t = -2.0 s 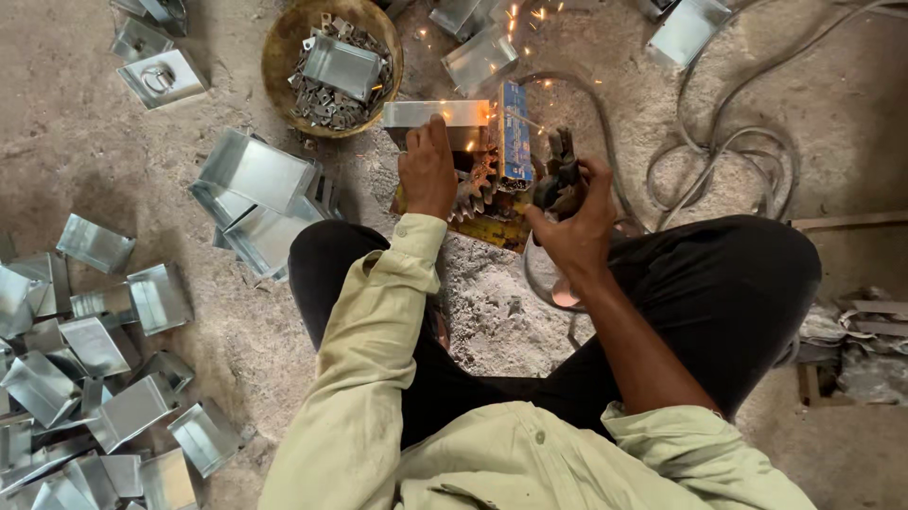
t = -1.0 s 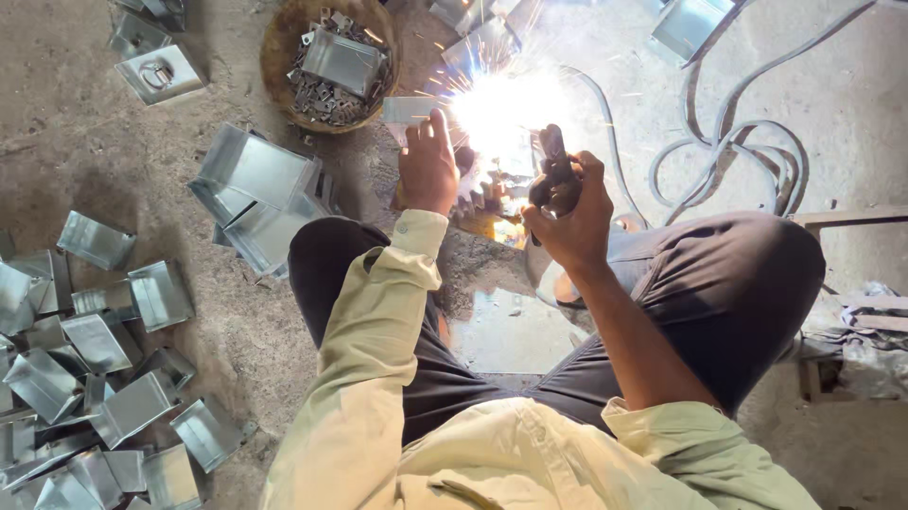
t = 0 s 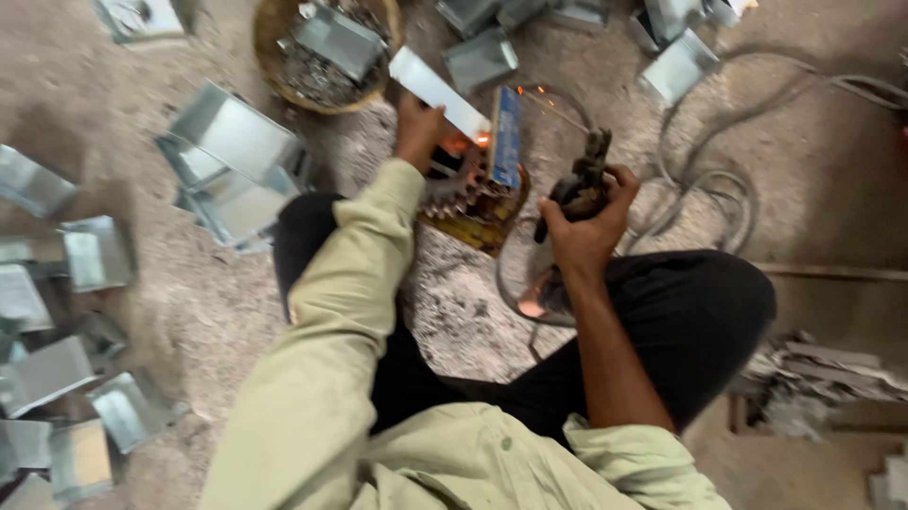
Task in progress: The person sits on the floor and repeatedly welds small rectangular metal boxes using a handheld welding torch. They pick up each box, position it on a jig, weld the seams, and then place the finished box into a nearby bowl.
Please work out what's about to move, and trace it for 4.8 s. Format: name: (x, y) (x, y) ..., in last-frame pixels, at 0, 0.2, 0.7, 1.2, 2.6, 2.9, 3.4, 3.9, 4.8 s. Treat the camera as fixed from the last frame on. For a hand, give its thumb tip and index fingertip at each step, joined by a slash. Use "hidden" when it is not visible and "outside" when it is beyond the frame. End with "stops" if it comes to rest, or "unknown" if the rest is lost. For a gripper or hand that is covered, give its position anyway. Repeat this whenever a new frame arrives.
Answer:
welding electrode holder: (585, 181) (581, 180) (557, 188) (544, 188) (544, 181) (549, 183) (578, 187) (578, 178) (566, 188)
rectangular metal box: (440, 96) (439, 84) (448, 144) (434, 133) (452, 119) (452, 119) (457, 127) outside outside
rectangular metal box: (234, 133) (234, 133) (234, 133) (234, 133) (234, 133) (234, 133) (234, 133) (234, 133) (386, 95)
left hand: (445, 104)/(438, 83) (429, 97)/(423, 76) (436, 124)/(442, 118) (430, 128)/(430, 107) (408, 76)/(406, 63) (406, 73)/(405, 54) (448, 128)/(454, 109) (102, 155)/(27, 172) (348, 101)/(355, 73)
right hand: (544, 198)/(609, 167) (543, 196)/(607, 163) (522, 208)/(583, 166) (512, 207)/(567, 169) (516, 201)/(559, 164) (514, 206)/(558, 168) (538, 196)/(598, 157) (547, 198)/(601, 166) (532, 206)/(593, 171)

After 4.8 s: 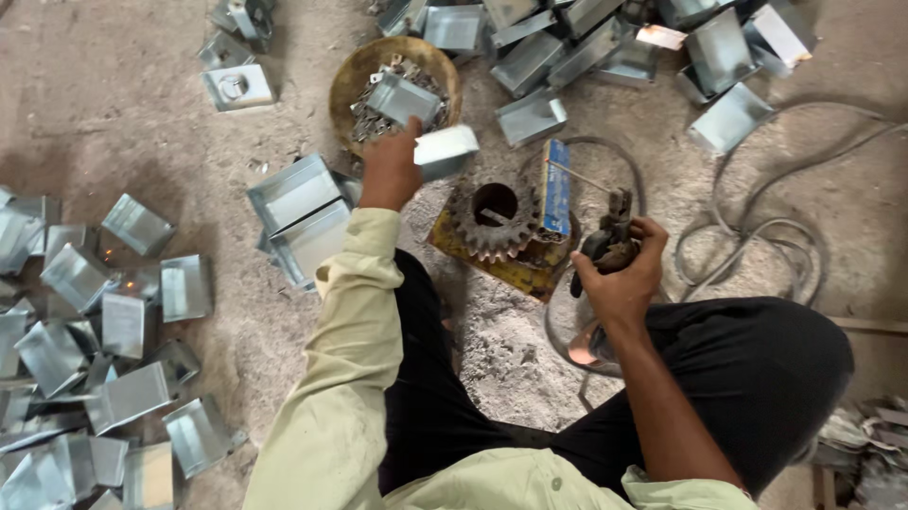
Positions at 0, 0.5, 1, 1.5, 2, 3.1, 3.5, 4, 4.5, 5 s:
welding electrode holder: (610, 238) (606, 237) (599, 232) (608, 224) (601, 228) (604, 222) (617, 222) (618, 227) (611, 229) (590, 234)
rectangular metal box: (443, 152) (499, 180) (492, 171) (493, 164) (492, 170) (495, 165) (495, 164) (499, 170) (497, 186) (488, 177)
left hand: (409, 156)/(417, 133) (481, 186)/(491, 160) (498, 220)/(498, 186) (501, 210)/(496, 173) (485, 212)/(495, 171) (502, 199)/(501, 156) (501, 204)/(493, 161) (483, 176)/(479, 140) (486, 195)/(488, 190) (468, 174)/(488, 172)
right hand: (577, 254)/(636, 222) (573, 252)/(629, 220) (571, 251)/(619, 216) (576, 246)/(627, 213) (571, 248)/(621, 214) (570, 246)/(614, 208) (584, 240)/(639, 208) (582, 245)/(639, 214) (576, 247)/(633, 214) (560, 249)/(614, 217)

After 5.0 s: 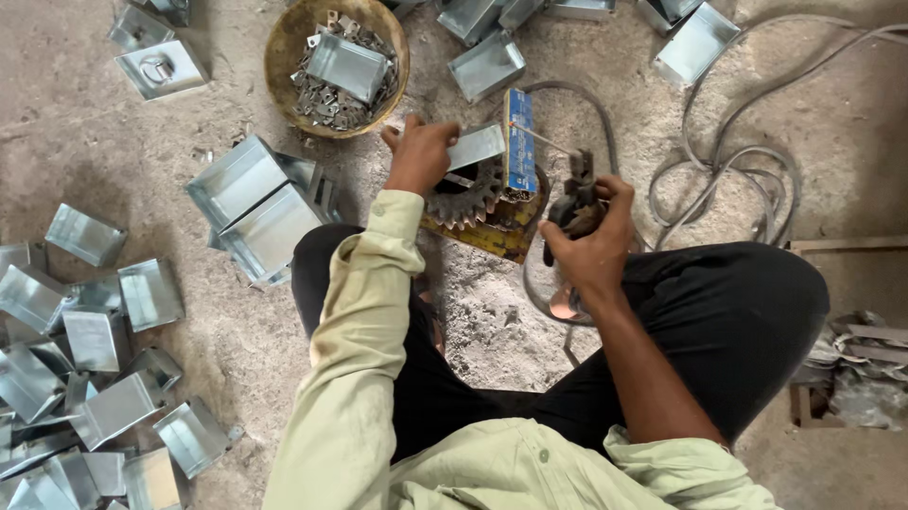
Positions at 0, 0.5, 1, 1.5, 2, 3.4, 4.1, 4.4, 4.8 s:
welding electrode holder: (576, 201) (564, 203) (556, 196) (559, 197) (560, 198) (586, 189) (581, 190) (575, 194) (570, 195)
left hand: (438, 146)/(460, 141) (441, 134)/(442, 129) (439, 108)/(442, 99) (401, 97)/(409, 88) (408, 99)/(415, 91) (465, 183)/(467, 181) (449, 135)/(451, 132) (460, 156)/(457, 139) (464, 168)/(457, 138)
right hand: (545, 221)/(600, 180) (533, 226)/(581, 183) (527, 218)/(575, 176) (528, 219)/(576, 175) (527, 221)/(572, 177) (550, 209)/(607, 172) (544, 210)/(603, 174) (543, 215)/(594, 176) (541, 218)/(584, 180)

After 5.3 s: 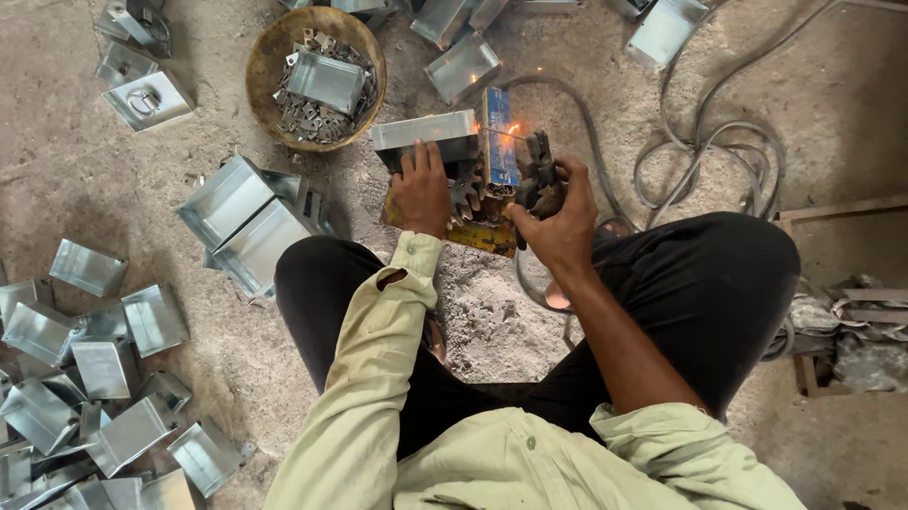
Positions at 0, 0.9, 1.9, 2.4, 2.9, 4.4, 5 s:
welding electrode holder: (539, 180) (544, 174) (594, 181) (562, 179) (529, 188) (540, 177) (560, 185)
rectangular metal box: (424, 139) (426, 136) (425, 139) (430, 155) (427, 156) (422, 148) (17, 239)
left hand: (433, 177)/(427, 142) (446, 164)/(436, 138) (429, 133)/(427, 131) (413, 141)/(427, 134) (421, 134)/(419, 128) (430, 170)/(419, 129) (157, 235)/(80, 248)
right hand: (511, 204)/(553, 159) (518, 200)/(552, 159) (600, 161)/(610, 152) (530, 195)/(586, 157) (503, 210)/(540, 164) (503, 195)/(556, 152) (529, 200)/(577, 167)

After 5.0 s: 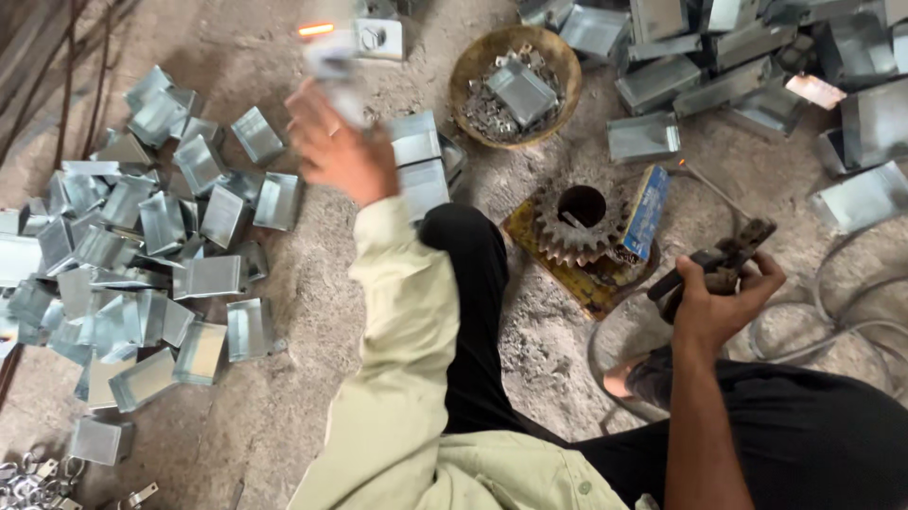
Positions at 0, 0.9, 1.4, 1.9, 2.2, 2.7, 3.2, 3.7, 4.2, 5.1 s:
welding electrode holder: (721, 265) (704, 280) (729, 262) (685, 253) (680, 252) (682, 257) (679, 253) (679, 251) (706, 254) (678, 256)
rectangular metal box: (332, 64) outside stops
rectangular metal box: (421, 188) (473, 145) (616, 197) (611, 187) (611, 187) (611, 187) (611, 187) (611, 187) (614, 187) (595, 167)
left hand: (371, 121)/(323, 99) (446, 133)/(443, 123) (630, 190)/(634, 172) (585, 115)/(590, 94) (557, 114)/(560, 98) (552, 111)/(552, 99) (552, 113)/(554, 101) (554, 109)/(555, 93) (615, 193)/(613, 148) (585, 168)/(591, 170)
right hand: (681, 263)/(748, 258) (729, 262)/(696, 263) (683, 260)/(744, 257) (642, 269)/(716, 235) (639, 269)/(710, 236) (642, 274)/(715, 240) (640, 268)/(702, 233) (643, 270)/(703, 233) (658, 267)/(737, 241) (638, 269)/(705, 241)

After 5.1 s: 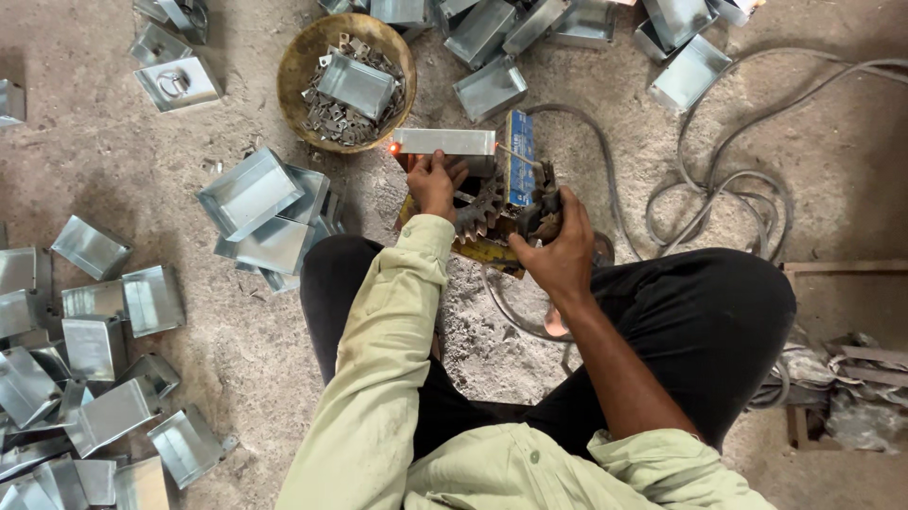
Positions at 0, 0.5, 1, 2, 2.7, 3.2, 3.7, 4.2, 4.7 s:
welding electrode holder: (542, 208) (543, 204) (541, 204) (555, 195) (563, 200) (552, 195) (545, 191) stops
rectangular metal box: (444, 149) (446, 148) (446, 149) (445, 144) (453, 150) (471, 157) (458, 161) stops
left hand: (438, 151)/(445, 150) (442, 151)/(443, 151) (442, 152)/(445, 156) (441, 147)/(447, 146) (444, 159)/(452, 139) (463, 152)/(474, 143) (375, 113)/(375, 100) (359, 110)/(356, 97) (363, 115)/(361, 101)
right hand: (515, 234)/(557, 185) (519, 231)/(560, 180) (516, 234)/(556, 183) (524, 228)/(571, 176) (531, 229)/(587, 179) (521, 221)/(573, 167) (514, 219)/(559, 175) stops

